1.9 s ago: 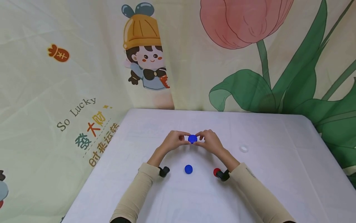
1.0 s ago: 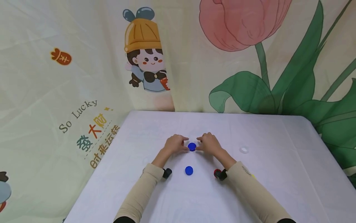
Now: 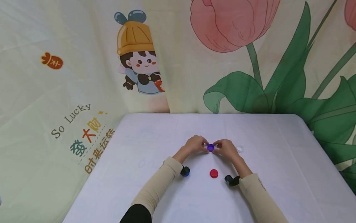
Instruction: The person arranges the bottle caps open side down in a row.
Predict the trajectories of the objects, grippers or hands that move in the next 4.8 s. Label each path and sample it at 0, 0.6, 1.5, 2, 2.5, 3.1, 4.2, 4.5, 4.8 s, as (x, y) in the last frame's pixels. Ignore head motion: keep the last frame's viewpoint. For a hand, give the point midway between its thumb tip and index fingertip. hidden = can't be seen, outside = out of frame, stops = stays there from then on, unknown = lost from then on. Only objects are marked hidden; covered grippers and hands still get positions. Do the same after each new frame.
purple bottle cap: (211, 147) (211, 143) (215, 158) (218, 159) (218, 159) (218, 159) (221, 159) (220, 154) (217, 145)
left hand: (199, 147) (200, 144) (204, 159) (204, 157) (205, 160) (207, 160) (208, 159) (207, 155) (205, 145)
right hand: (203, 147) (203, 144) (209, 158) (211, 159) (210, 159) (212, 160) (212, 160) (212, 155) (209, 145)

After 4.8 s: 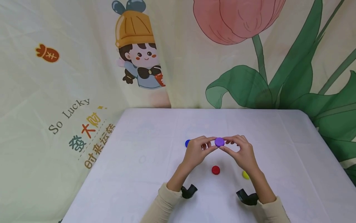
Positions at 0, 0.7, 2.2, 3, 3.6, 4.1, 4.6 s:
white bottle cap: (242, 145) (242, 145) (243, 146) (248, 141) (240, 152) (239, 153) (237, 155)
left hand: (207, 142) (204, 145) (229, 144) (234, 140) (226, 152) (222, 150) (222, 154)
right hand: (211, 143) (207, 146) (234, 145) (237, 141) (233, 153) (231, 153) (228, 154)

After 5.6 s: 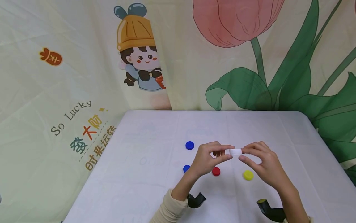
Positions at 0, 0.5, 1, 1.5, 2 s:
white bottle cap: (236, 152) (236, 154) (235, 153) (243, 140) (246, 143)
left hand: (221, 152) (221, 153) (221, 153) (230, 141) (233, 143)
right hand: (229, 154) (227, 153) (227, 154) (235, 142) (236, 144)

